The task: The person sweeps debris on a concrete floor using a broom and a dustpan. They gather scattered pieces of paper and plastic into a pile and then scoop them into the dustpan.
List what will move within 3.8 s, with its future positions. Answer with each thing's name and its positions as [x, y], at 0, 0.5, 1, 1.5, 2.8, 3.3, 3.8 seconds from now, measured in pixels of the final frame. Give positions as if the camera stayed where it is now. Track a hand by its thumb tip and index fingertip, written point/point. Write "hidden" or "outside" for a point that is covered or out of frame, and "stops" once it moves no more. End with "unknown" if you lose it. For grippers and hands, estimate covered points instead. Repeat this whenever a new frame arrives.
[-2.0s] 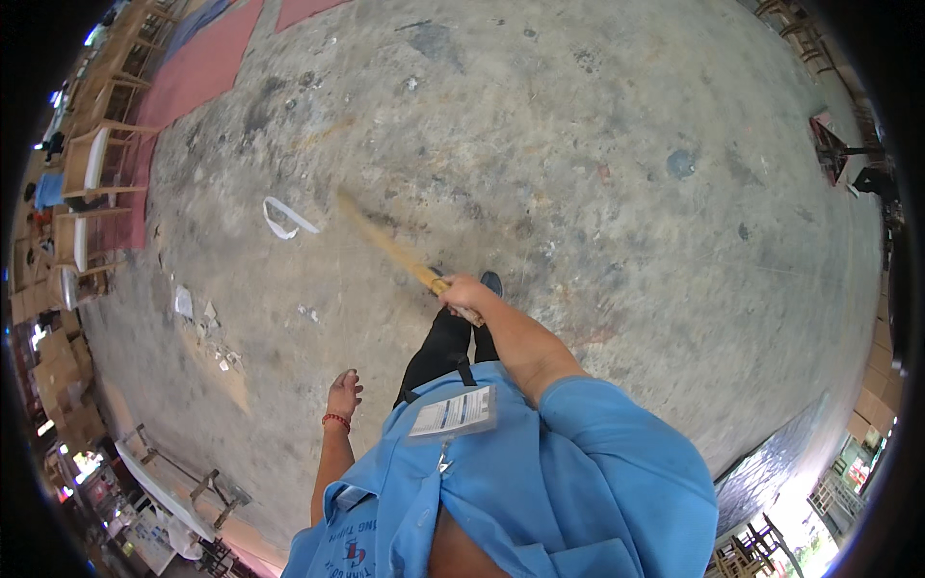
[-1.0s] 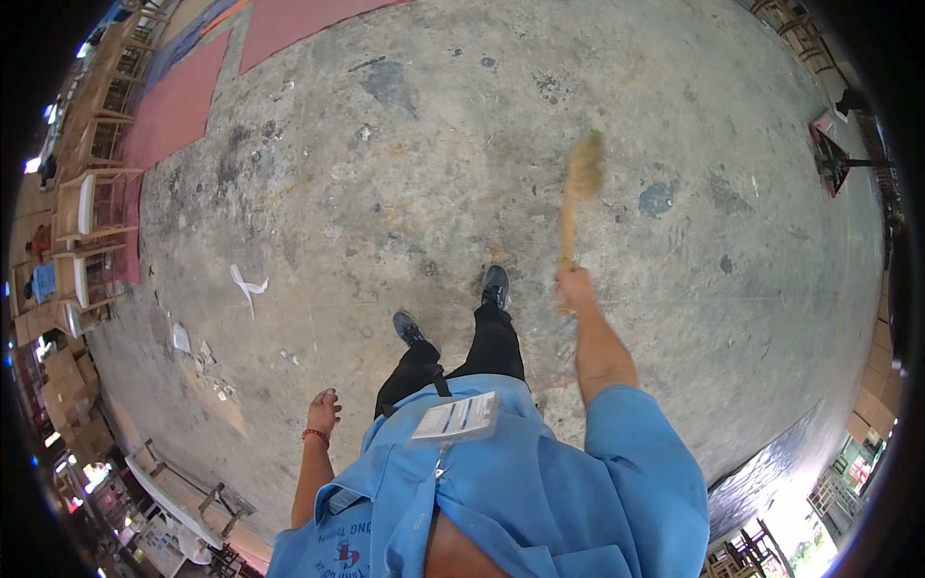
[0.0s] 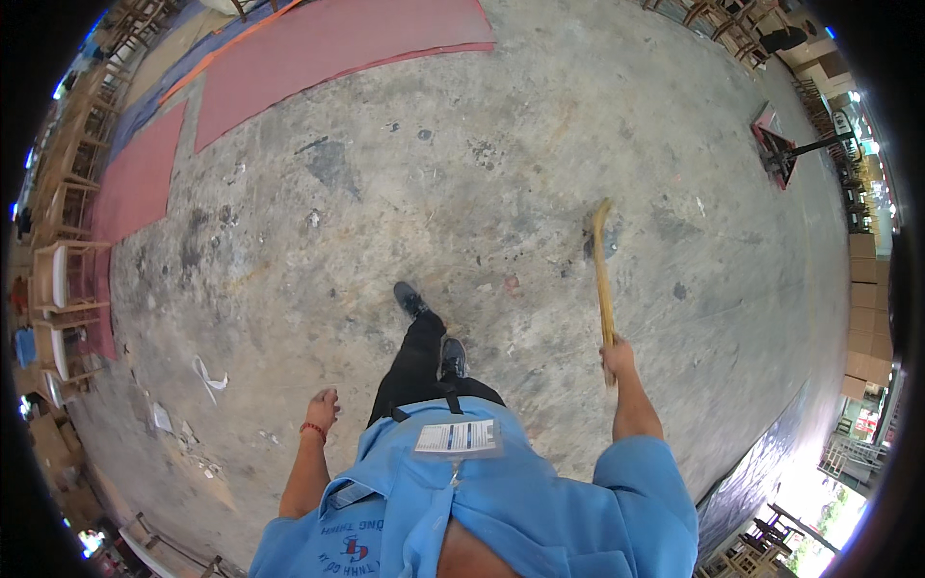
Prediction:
straw broom: [603, 286] [418, 213] [424, 217] [641, 185] [565, 83] [465, 49] [379, 49]
left hand: [332, 391]/[334, 393] [316, 338]/[315, 331] [328, 298]/[331, 300] [349, 265]/[345, 261] [330, 195]/[334, 205] [353, 189]/[358, 204] [371, 181]/[377, 197]
right hand: [604, 349]/[608, 338] [426, 282]/[432, 280] [521, 275]/[506, 259] [633, 225]/[637, 227] [607, 121]/[604, 116] [470, 76]/[473, 78] [455, 57]/[441, 54]

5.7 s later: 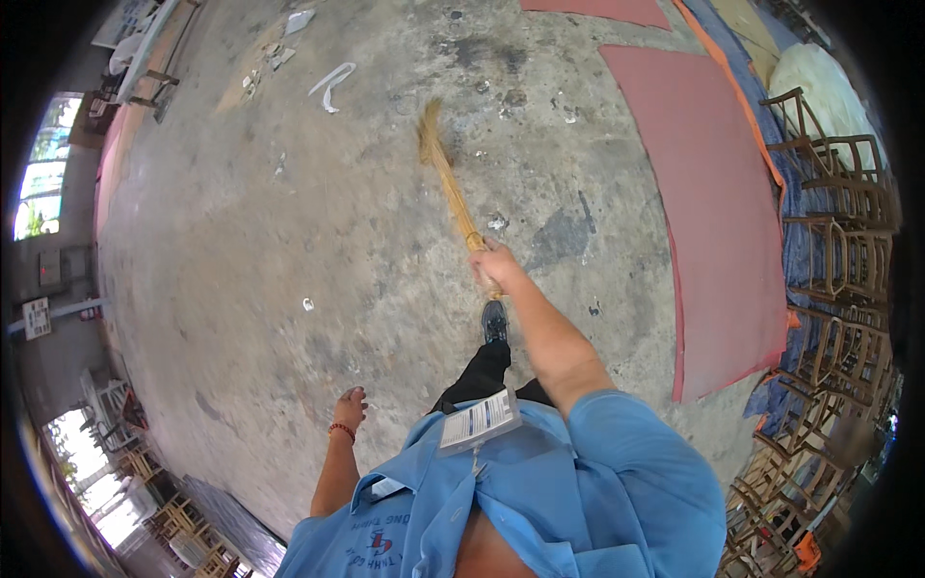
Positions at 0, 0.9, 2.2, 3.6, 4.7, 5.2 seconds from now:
straw broom: [455, 198] [669, 233] [547, 40] [558, 19] outside [533, 54]
left hand: [359, 389]/[362, 390] [423, 227]/[418, 235] [388, 180]/[392, 191] [483, 104]/[483, 124] [605, 261]/[606, 265] [586, 211]/[587, 212]
right hand: [470, 263]/[468, 250] [634, 252]/[634, 250] [592, 91]/[587, 85] [577, 47]/[568, 46] [516, 16]/[515, 19] [596, 24]/[580, 32]

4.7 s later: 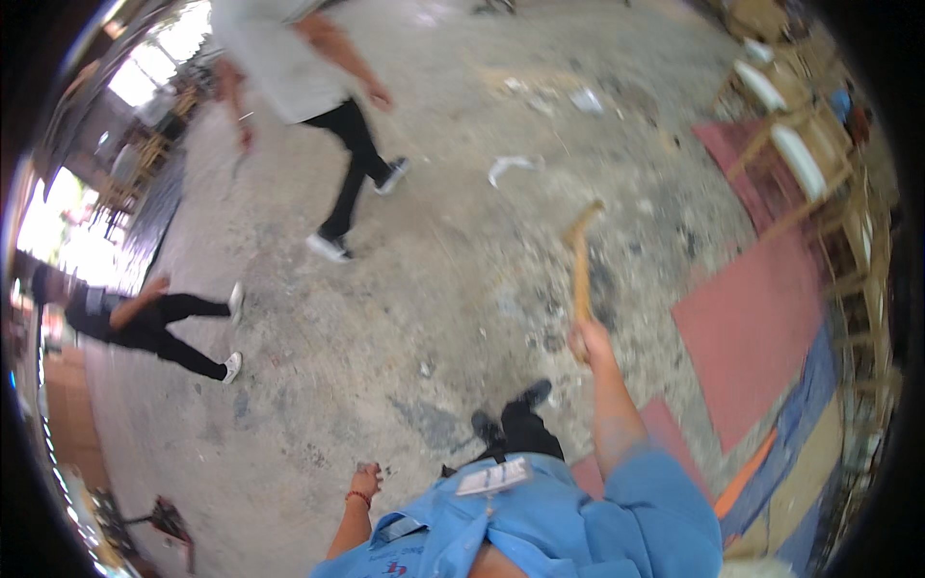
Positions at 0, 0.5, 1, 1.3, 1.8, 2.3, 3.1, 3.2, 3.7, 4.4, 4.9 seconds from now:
straw broom: [581, 275] [535, 354] [516, 379] [576, 247] [600, 251] [616, 278] [542, 265] [519, 298] [506, 217] [549, 169] [454, 266]
left hand: [374, 464]/[378, 466] [413, 440]/[420, 442] [474, 488]/[478, 489] [501, 497]/[502, 500] [503, 472]/[502, 477] [488, 444]/[490, 447] [454, 380]/[457, 382] [446, 370]/[451, 374] [464, 382]/[469, 390] [459, 344]/[464, 353] [458, 350]/[460, 365]
right hand: [577, 321]/[575, 320] [597, 402]/[588, 389] [564, 373]/[567, 377] [625, 259]/[623, 261] [652, 274]/[642, 268] [672, 288]/[673, 286] [599, 273]/[591, 275] [568, 294]/[564, 298] [560, 219]/[556, 223] [604, 160]/[599, 164] [501, 262]/[496, 263]

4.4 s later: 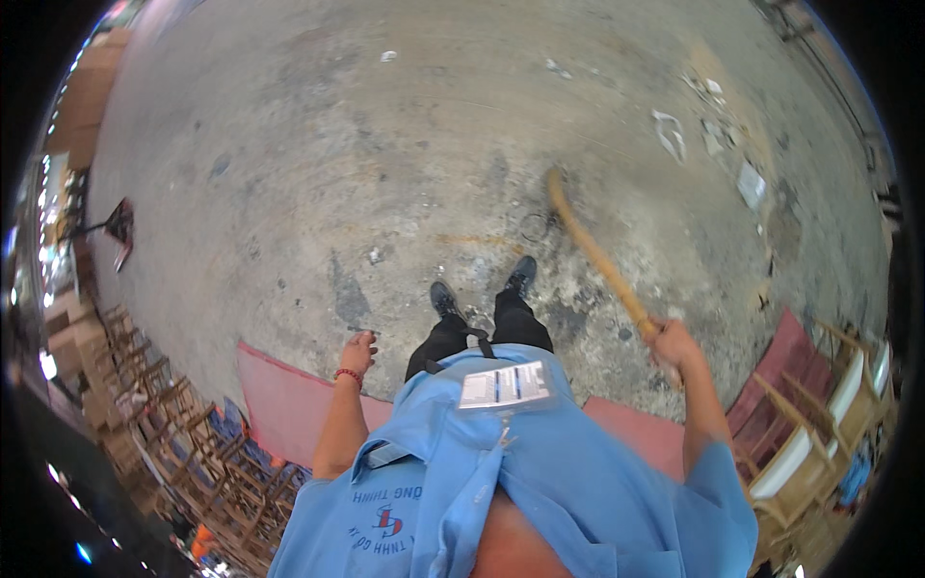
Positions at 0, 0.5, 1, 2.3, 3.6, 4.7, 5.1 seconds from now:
straw broom: [604, 267] [435, 242] [653, 184] [536, 102] [471, 34] [413, 12] [588, 4]
left hand: [368, 331]/[372, 332] [350, 354]/[352, 353] [360, 343]/[362, 343] [302, 280]/[309, 285] [306, 171]/[311, 182] [335, 23]/[336, 36] outside/[382, 6]
right hand: [644, 338]/[643, 325] [476, 281]/[475, 270] [653, 231]/[655, 229] [556, 152]/[559, 152] [492, 68]/[495, 72] [432, 29]/[439, 34] [597, 37]/[598, 43]

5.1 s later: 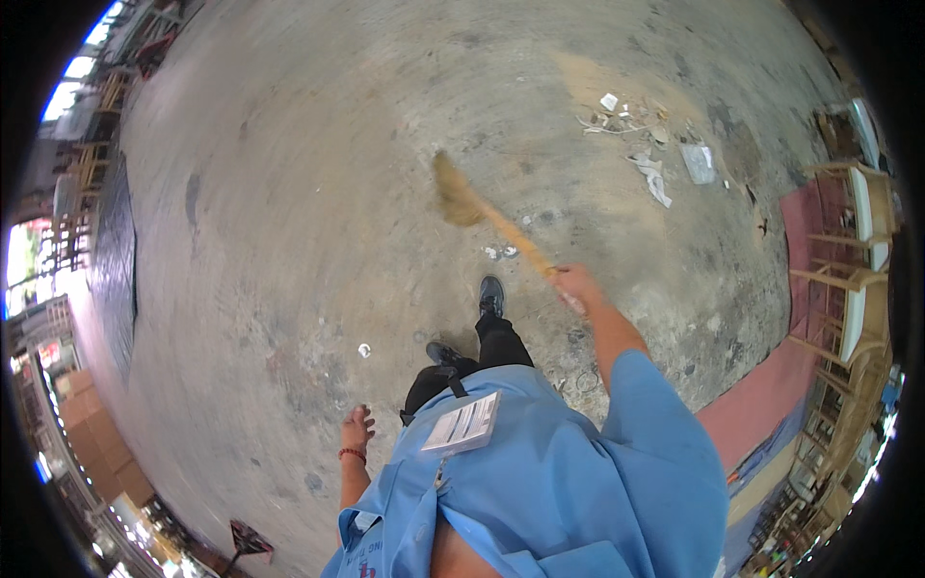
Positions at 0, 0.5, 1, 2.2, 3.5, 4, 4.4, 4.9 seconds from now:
straw broom: [500, 224] [624, 204] [565, 230] [662, 391] [690, 415] [725, 281] [741, 310] [742, 427]
left hand: [360, 406]/[365, 406] [356, 315]/[360, 318] [401, 180]/[400, 186] [535, 173]/[523, 179] [655, 130]/[639, 130] [697, 185]/[680, 183] [702, 198]/[688, 198] [764, 205]/[751, 201]
right hand: [549, 280]/[549, 275] [616, 249]/[621, 250] [592, 301]/[590, 294] [627, 430]/[625, 428] [660, 434]/[662, 434] [707, 300]/[701, 299] [715, 384]/[720, 371] [727, 430]/[724, 431]

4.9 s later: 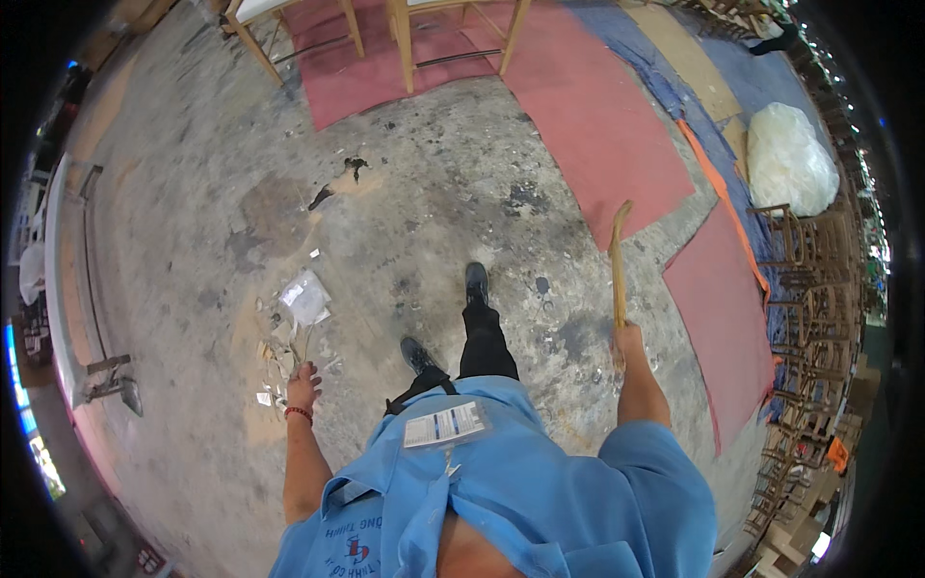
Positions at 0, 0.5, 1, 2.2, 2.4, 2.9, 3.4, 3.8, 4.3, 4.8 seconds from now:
straw broom: [619, 282] [471, 177] [421, 179] [407, 139] [397, 126] [381, 169] [364, 157] [370, 184] [385, 128] [362, 170]
left hand: [306, 363]/[310, 363] [331, 406]/[334, 411] [354, 396]/[361, 400] [367, 387]/[374, 391] [361, 377]/[370, 380] [346, 422]/[357, 426] [326, 402]/[337, 406] [339, 417]/[351, 423] [345, 379]/[355, 383] [350, 385]/[361, 389]
right hand: [614, 330]/[615, 324] [482, 231]/[483, 225] [487, 228]/[482, 213] [495, 133]/[475, 128] [507, 122]/[487, 112] [427, 198]/[423, 190] [459, 156]/[444, 147] [425, 206]/[418, 198] [455, 140]/[445, 135] [445, 160]/[430, 156]

